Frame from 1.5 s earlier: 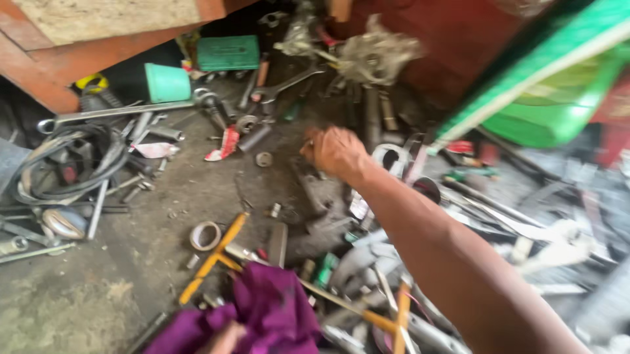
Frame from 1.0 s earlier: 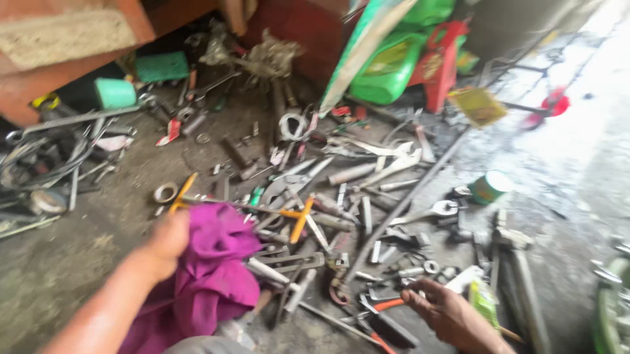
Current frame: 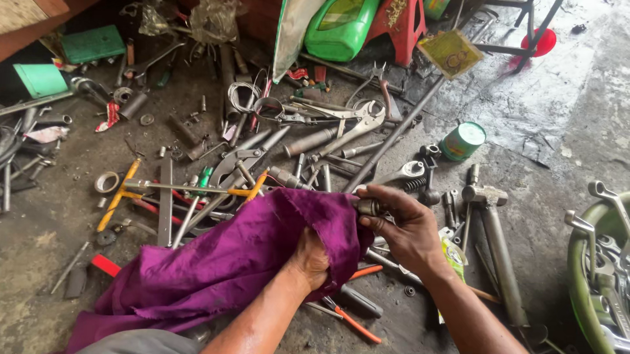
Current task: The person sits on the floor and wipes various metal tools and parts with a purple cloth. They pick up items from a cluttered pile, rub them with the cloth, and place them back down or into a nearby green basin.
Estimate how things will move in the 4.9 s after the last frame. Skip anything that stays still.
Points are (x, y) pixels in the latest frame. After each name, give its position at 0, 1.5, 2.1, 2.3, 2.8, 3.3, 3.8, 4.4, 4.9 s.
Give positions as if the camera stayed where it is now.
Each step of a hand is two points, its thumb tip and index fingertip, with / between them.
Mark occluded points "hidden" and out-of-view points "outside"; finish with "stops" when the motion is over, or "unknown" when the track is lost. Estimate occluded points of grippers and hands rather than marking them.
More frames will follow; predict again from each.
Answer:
purple cloth: (241, 261) (239, 264) (238, 258) (238, 258) (232, 256) (229, 260) (212, 323) (245, 342) (238, 296)
left hand: (342, 220)/(355, 206) (351, 217)/(355, 200) (355, 221)/(356, 194) (354, 222)/(353, 196) (328, 197)/(342, 202) (324, 229)/(329, 224) (329, 282)/(334, 261) (315, 257)/(307, 242) (327, 266)/(331, 250)
right hand: (365, 222)/(366, 193) (373, 224)/(374, 203) (388, 214)/(389, 185) (380, 217)/(385, 188) (351, 248)/(342, 240) (342, 243)/(339, 219) (348, 319)/(350, 292) outside/(363, 328) (373, 260)/(370, 248)

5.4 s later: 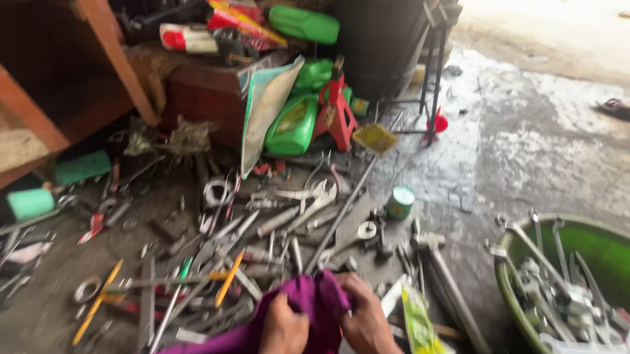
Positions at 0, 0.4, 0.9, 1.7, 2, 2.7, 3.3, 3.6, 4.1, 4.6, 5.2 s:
purple cloth: (300, 315) (296, 332) outside outside (246, 352) outside outside outside outside outside outside
thick steel socket: hidden hidden hidden hidden hidden hidden hidden (336, 297) (345, 282) (335, 294) (317, 291)
left hand: (306, 301)/(304, 294) (293, 306)/(296, 295) (303, 327)/(311, 315) (303, 307)/(317, 309) (321, 314)/(318, 302) (327, 313)/(331, 305) (325, 302)/(329, 307) (319, 296)/(316, 290) (297, 286)/(278, 283) (344, 292)/(335, 284) (317, 289)/(323, 263)
right hand: (332, 305)/(330, 292) (325, 305)/(326, 289) (343, 323)/(333, 301) (329, 341)/(321, 329) (329, 305)/(322, 304) (353, 290)/(341, 291) (345, 318)/(335, 298) (351, 306)/(346, 287) (364, 292)/(354, 273) (352, 304)/(351, 296) (395, 279)/(392, 279)

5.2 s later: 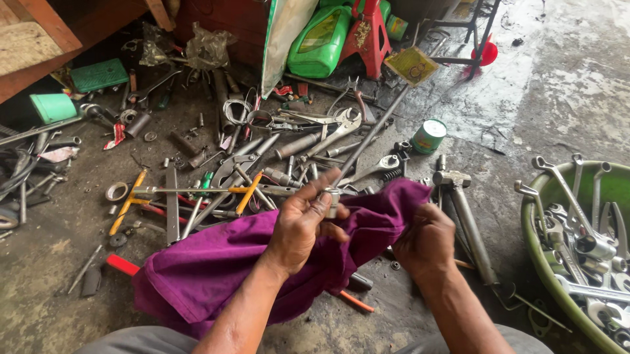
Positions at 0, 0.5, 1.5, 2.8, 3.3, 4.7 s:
purple cloth: (251, 261) (234, 264) (227, 278) (228, 278) (232, 277) (238, 280)
thick steel socket: (331, 203) (347, 221) hidden (352, 221) (347, 224) (347, 248)
left hand: (331, 199)/(339, 178) (349, 205)/(347, 215) (358, 227)/(366, 228) (348, 212)/(346, 221) (347, 204)/(358, 219) (347, 258)/(348, 245)
right hand: (409, 202)/(406, 201) (360, 219)/(357, 212) (365, 219)/(349, 227) (367, 214)/(362, 212) (363, 220)/(363, 213) (353, 233)/(348, 237)

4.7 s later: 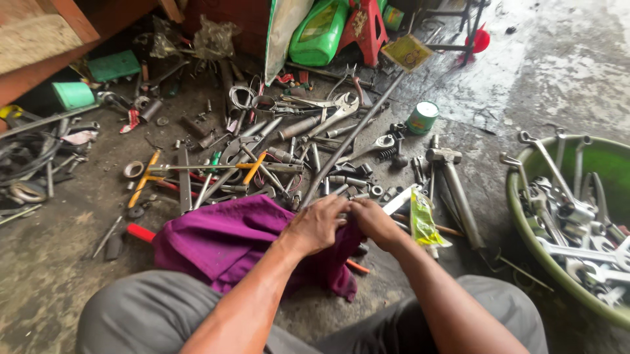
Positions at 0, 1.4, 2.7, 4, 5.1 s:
purple cloth: (246, 241) (310, 273) (242, 234) (253, 241) (237, 265)
thick steel socket: (344, 213) (297, 158) hidden (347, 197) hidden
left hand: (343, 220)/(344, 208) (273, 141)/(285, 166) (336, 201)/(346, 204) (341, 185)/(338, 198) (311, 222)/(317, 242)
right hand: (349, 201)/(345, 207) (364, 258)/(358, 236) (348, 204)/(349, 194) (386, 192)/(364, 189) (332, 253)/(322, 232)

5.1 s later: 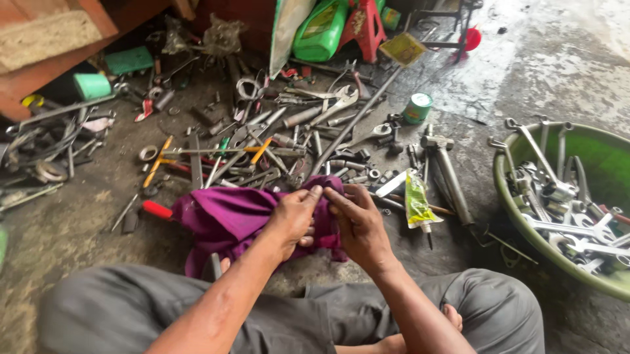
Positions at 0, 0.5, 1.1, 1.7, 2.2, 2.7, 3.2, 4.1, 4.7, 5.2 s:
purple cloth: (251, 221) (254, 223) (251, 218) (252, 216) (255, 218) (260, 222) (257, 219) (287, 243) (275, 232) (272, 236)
slim steel socket: hidden hidden hidden hidden hidden hidden hidden hidden (333, 148) (332, 183)
left hand: (316, 188)/(320, 205) (336, 201)/(334, 203) (329, 199)/(337, 194) (341, 201)/(324, 175) (330, 202)/(327, 199) (336, 215)/(331, 217) (337, 204)/(327, 205) (326, 265)/(341, 254) (311, 194)/(315, 186) (318, 210)/(323, 199)
right hand: (334, 208)/(325, 189) (344, 203)/(331, 207) (340, 198)/(330, 201) (361, 174)/(342, 179) (341, 204)/(328, 205) (519, 176)/(467, 152) (373, 203)/(366, 204) (357, 203)/(356, 192) (331, 153)/(335, 148) (333, 191)/(328, 180)

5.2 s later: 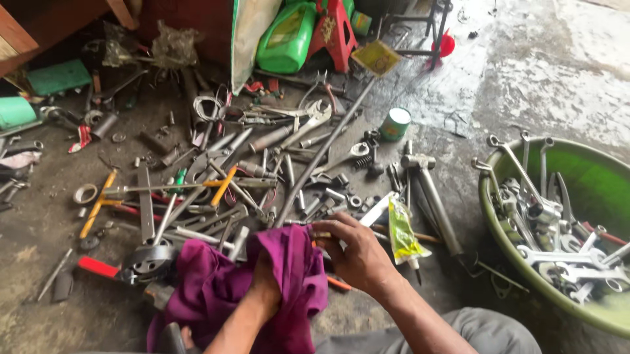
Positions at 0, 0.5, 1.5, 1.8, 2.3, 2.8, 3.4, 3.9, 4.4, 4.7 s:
purple cloth: (251, 290) (257, 284) (243, 272) (247, 265) (248, 272) (253, 266) (253, 274) (250, 272) (252, 267) (255, 263)
slim steel socket: (319, 234) (347, 216) (260, 217) (258, 206) (282, 205) (313, 208) (320, 215) (311, 209) (315, 209) (304, 194)
dark-handled screwdriver: (331, 257) (331, 257) (331, 257) (331, 257) (353, 196) (366, 180) (348, 193) (357, 187) (351, 189) (358, 186)
left hand: (303, 257)/(308, 243) (299, 244)/(304, 233) (242, 216)/(251, 225) (246, 206)/(257, 215) (266, 198)/(281, 205) (301, 204)/(311, 206) (304, 211)/(314, 211) (293, 202)/(305, 208) (307, 206)/(312, 206) (294, 194)/(302, 201)
right hand: (321, 244)/(314, 231) (358, 214)/(336, 208) (294, 286)/(281, 265) (362, 228)/(355, 220) (361, 215)/(356, 199) (362, 193)/(367, 184) (339, 204)/(345, 194) (363, 193)/(357, 192) (355, 195)/(345, 196) (362, 194)/(359, 191)

